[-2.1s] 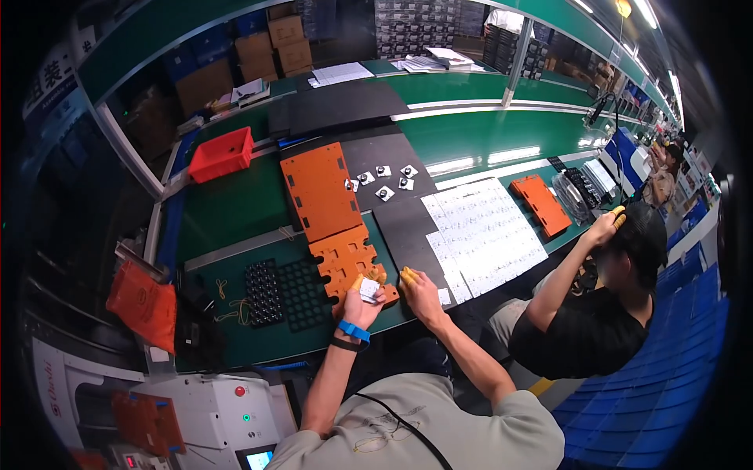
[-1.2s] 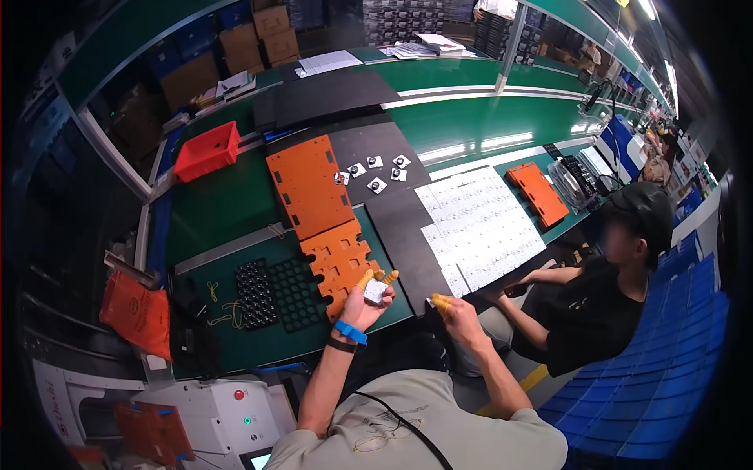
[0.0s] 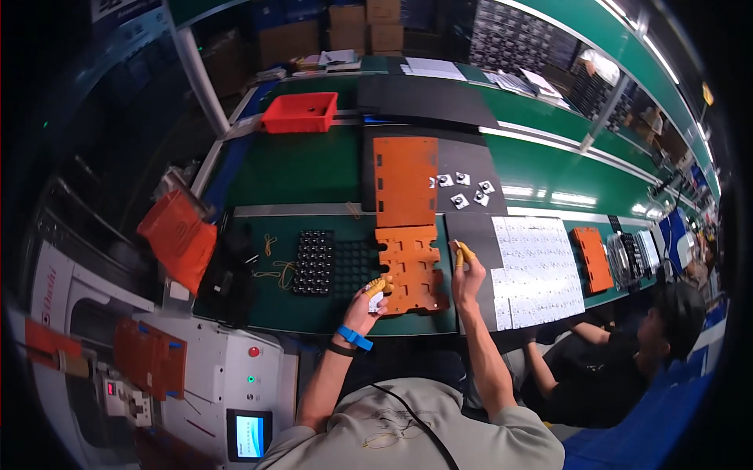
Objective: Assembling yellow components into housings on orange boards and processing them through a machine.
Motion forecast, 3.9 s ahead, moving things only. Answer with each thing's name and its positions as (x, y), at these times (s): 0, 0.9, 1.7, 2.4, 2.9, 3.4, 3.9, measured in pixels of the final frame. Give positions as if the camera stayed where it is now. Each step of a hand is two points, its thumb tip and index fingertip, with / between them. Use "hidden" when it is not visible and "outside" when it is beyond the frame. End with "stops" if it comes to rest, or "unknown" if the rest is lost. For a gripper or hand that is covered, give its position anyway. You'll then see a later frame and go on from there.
stack of small white circuit boards: (376, 302) (306, 323) (305, 323) (335, 326) (356, 323) (386, 323) (364, 327)
small white square circuit board: hidden (306, 306) (310, 306) (349, 313) (374, 312) (409, 292) (428, 244)
small black lens holder: hidden hidden (330, 299) (360, 311) (382, 310) hidden hidden
left hand: (374, 280)/(386, 277) (296, 305)/(315, 301) (312, 313)/(308, 296) (351, 320)/(345, 296) (372, 315)/(374, 303) (376, 301)/(395, 304) (353, 311)/(369, 311)
right hand: (459, 251)/(456, 243) (333, 246)/(332, 240) (335, 304)/(332, 297) (371, 315)/(363, 301) (397, 317)/(386, 301) (413, 294)/(415, 280) (436, 243)/(438, 249)

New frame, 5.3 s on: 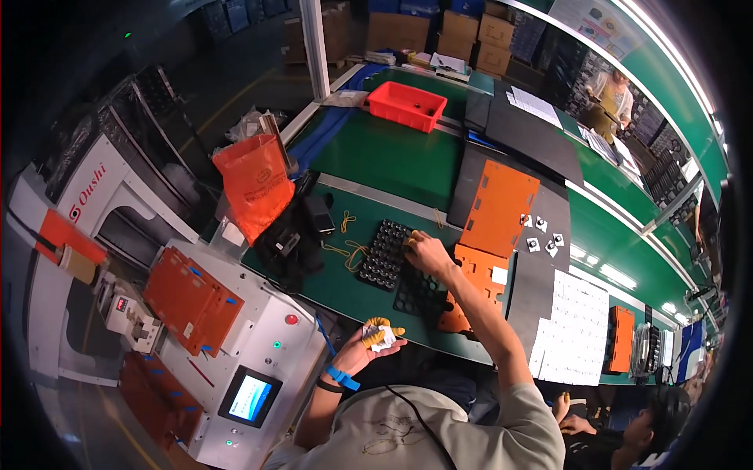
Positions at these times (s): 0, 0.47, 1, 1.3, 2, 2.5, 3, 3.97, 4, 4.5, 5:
stack of small white circuit boards: (382, 340) (383, 316) (399, 315) (397, 321) (399, 323) (409, 325) (403, 316) (412, 334) (411, 334) (397, 332) (371, 346)
small white square circuit board: hidden (401, 308) (418, 305) (418, 311) (420, 314) (424, 319) (457, 308) (492, 295) stops
small black lens holder: hidden (411, 303) (423, 310) (424, 313) (423, 318) hidden hidden hidden hidden hidden hidden
left hand: (376, 327)/(387, 322) (392, 311)/(401, 293) (423, 318)/(413, 287) (426, 325)/(411, 292) (427, 327)/(413, 294) (432, 332)/(423, 301) (421, 316)/(412, 300) (411, 318)/(423, 321) (410, 318)/(422, 321) (389, 315)/(406, 318) (359, 333)/(378, 335)
right hand: (408, 258)/(406, 246) (418, 311)/(416, 299) (429, 319)/(427, 307) (431, 324)/(429, 309) (437, 329)/(433, 314) (443, 327)/(438, 314) (429, 326)/(428, 310) (500, 301)/(498, 305) (500, 302)/(497, 305) (477, 269)/(487, 273) (402, 263)/(398, 253)

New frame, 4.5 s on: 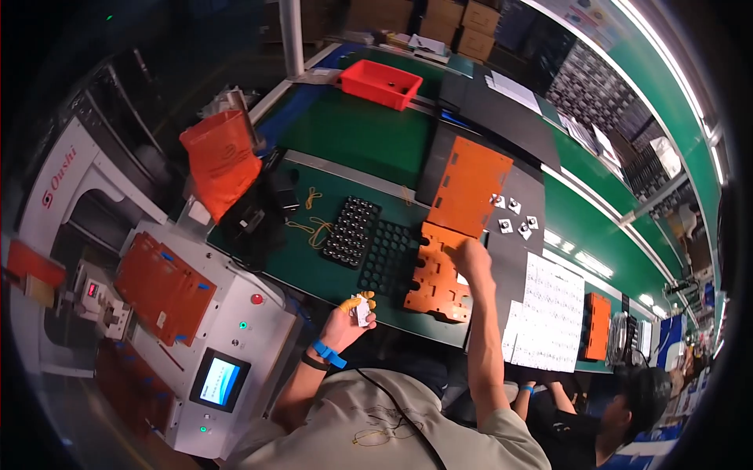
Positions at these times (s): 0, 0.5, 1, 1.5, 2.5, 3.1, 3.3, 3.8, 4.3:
stack of small white circuit boards: (362, 311) (336, 326) (357, 316) (360, 304) (363, 301) (368, 309) (368, 311) (373, 312) (395, 314)
small white square circuit board: hidden hidden hidden hidden (385, 290) (387, 295) (388, 297) (392, 300) (409, 304)
small black lens holder: hidden hidden hidden (376, 232) (391, 291) (390, 294) (390, 296) (393, 299) hidden
left hand: (354, 294)/(372, 297) (323, 312)/(343, 315) (346, 302)/(367, 302) (344, 293)/(365, 286) (387, 301)/(376, 271) (391, 307)/(377, 279) (390, 309)/(375, 280) (395, 312)/(381, 282) (390, 296)/(404, 292)
right hand: (447, 249)/(457, 253) (369, 241)/(365, 230) (366, 240)/(371, 238) (378, 236)/(379, 226) (400, 291)/(396, 286) (395, 298)/(400, 294) (395, 298)/(401, 293) (397, 303)/(402, 296) (411, 313)/(420, 294)

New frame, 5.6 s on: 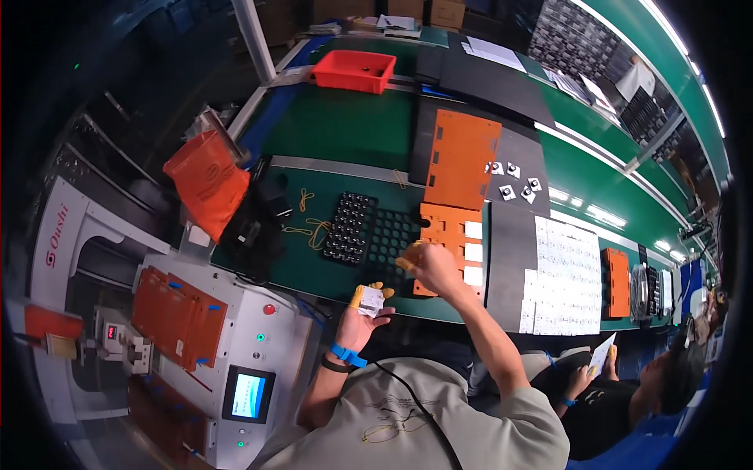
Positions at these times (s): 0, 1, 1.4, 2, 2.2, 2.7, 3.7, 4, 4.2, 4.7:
stack of small white circuit boards: (371, 302) (346, 310) (346, 316) (354, 320) (356, 315) (385, 290) hidden hidden hidden (349, 315)
small white square circuit board: hidden (358, 300) (365, 304) (370, 311) (374, 306) (407, 285) (426, 223) stops
small black lens holder: hidden (367, 289) (378, 299) (379, 307) (384, 306) hidden hidden hidden hidden hidden
left hand: (358, 289)/(378, 284) (351, 305)/(358, 286) (373, 313)/(358, 284) (380, 319)/(367, 291) (379, 313)/(375, 292) (397, 286)/(402, 282) (420, 219)/(406, 220) (427, 222)/(412, 224) (419, 220)/(406, 218) (340, 303)/(349, 299)
right hand: (402, 263)/(407, 258) (376, 295)/(372, 282) (389, 303)/(384, 294) (396, 316)/(383, 300) (402, 314)/(390, 300) (414, 294)/(414, 276) (457, 297)/(469, 278) (467, 298)/(476, 282) (445, 293)/(450, 276) (371, 252)/(371, 242)

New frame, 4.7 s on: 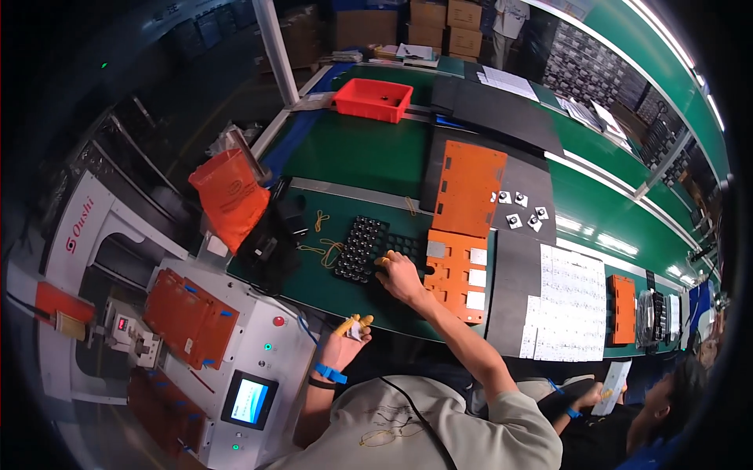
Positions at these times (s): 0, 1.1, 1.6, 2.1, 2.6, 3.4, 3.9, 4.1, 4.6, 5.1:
stack of small white circuit boards: (354, 331) (355, 316) (352, 320) hidden hidden hidden hidden hidden hidden hidden
small white square circuit board: hidden hidden (368, 309) (376, 313) (387, 314) (396, 306) (416, 296) (428, 289) (424, 273) (435, 270)
small black lens holder: hidden (377, 277) (380, 308) (385, 309) (393, 313) (403, 307) hidden hidden hidden hidden
left hand: (347, 319)/(356, 316) (349, 312)/(363, 296) (372, 320)/(364, 291) (387, 324)/(368, 294) (395, 326)/(379, 297) (401, 315)/(393, 296) (406, 301)/(407, 291) (412, 304)/(419, 308) (415, 273)/(406, 272) (424, 272)/(418, 270)
right hand: (380, 274)/(380, 264) (375, 286)/(376, 276) (390, 316)/(385, 305) (395, 319)/(392, 302) (405, 321)/(400, 304) (415, 318)/(415, 309) (421, 307)/(426, 296) (427, 300)/(427, 298) (448, 300)/(451, 291) (442, 310)/(444, 299)

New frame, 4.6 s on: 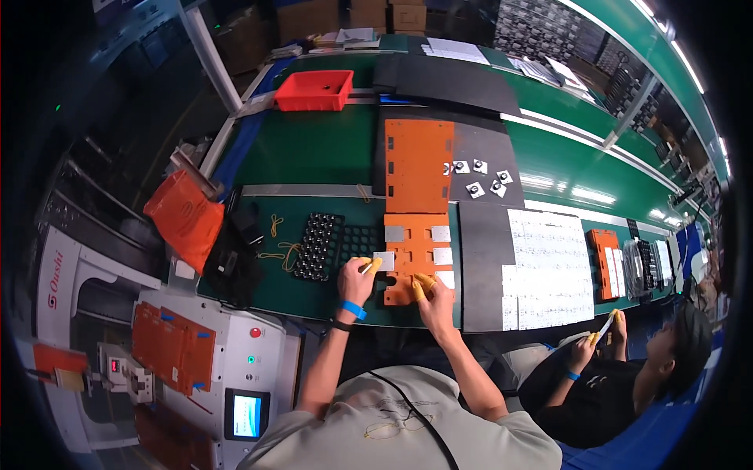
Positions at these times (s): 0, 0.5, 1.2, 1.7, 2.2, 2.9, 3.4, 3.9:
small white square circuit board: hidden hidden (324, 341) (325, 310) (335, 316) (347, 315) (366, 307) (392, 288)
small black lens holder: hidden hidden hidden (335, 296) (340, 308) (351, 309) (370, 303) (394, 285)
left hand: (377, 262)/(368, 262) (387, 259)/(380, 257) (312, 329)/(323, 329) (315, 311)/(322, 291) (344, 330)/(327, 294) (364, 324)/(341, 294) (378, 320)/(363, 287) (391, 296)/(390, 282)
right hand: (414, 285)/(417, 274) (409, 296)/(410, 284) (328, 281)/(331, 270) (340, 305)/(337, 289) (347, 316)/(342, 300) (364, 319)/(357, 304) (383, 311)/(380, 296) (398, 298)/(399, 280)

